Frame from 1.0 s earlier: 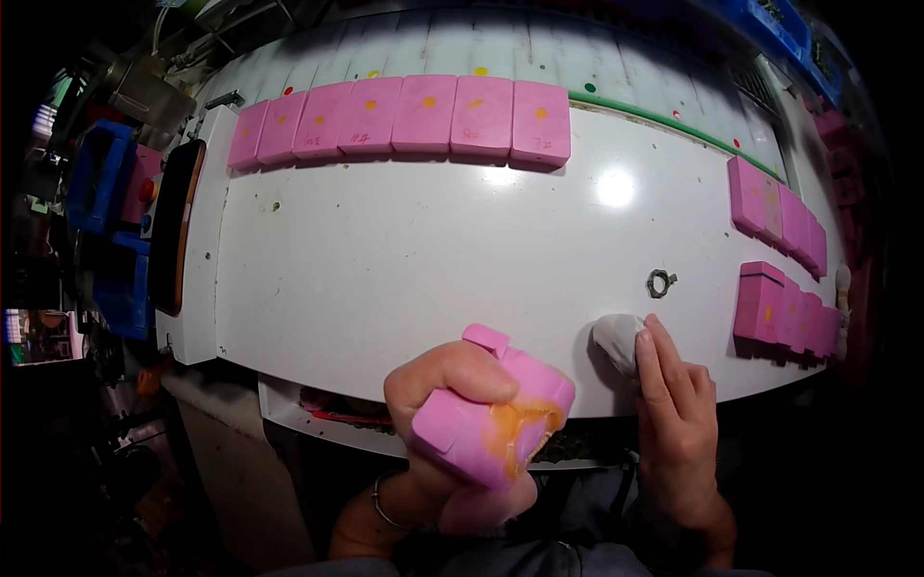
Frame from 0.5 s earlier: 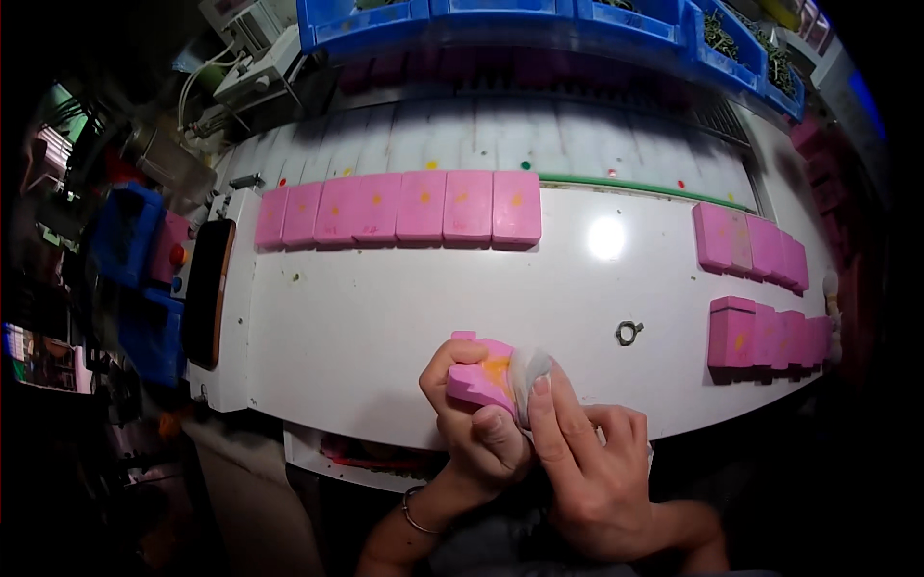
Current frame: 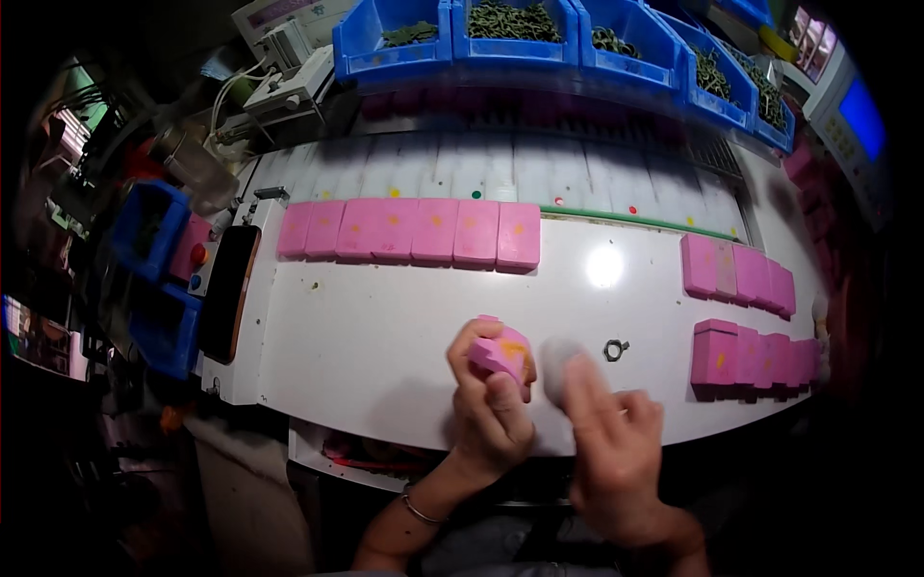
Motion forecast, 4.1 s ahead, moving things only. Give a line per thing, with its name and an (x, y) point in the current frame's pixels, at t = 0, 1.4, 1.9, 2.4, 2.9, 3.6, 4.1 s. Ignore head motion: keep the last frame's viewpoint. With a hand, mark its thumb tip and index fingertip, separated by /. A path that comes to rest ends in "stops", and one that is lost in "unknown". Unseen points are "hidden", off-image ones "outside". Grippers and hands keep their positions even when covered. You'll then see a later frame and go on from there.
pink silicone mold: (500, 355) (538, 367) (526, 374) (534, 375) (535, 378) (543, 341) (520, 373)
white cloth powder pouch: (559, 366) (569, 350) (557, 357) (559, 355) (563, 355) (541, 398) (593, 366)
left hand: (500, 364)/(491, 329) (509, 339)/(538, 315) (486, 335)/(516, 311) (500, 331)/(533, 313) (502, 329)/(545, 315) (511, 339)/(525, 283) (475, 330)/(522, 311)
right hand: (588, 453)/(580, 370) (602, 424)/(575, 355) (578, 428)/(549, 378) (578, 425)/(554, 378) (585, 418)/(557, 376) (580, 461)/(544, 413) (601, 437)/(588, 388)

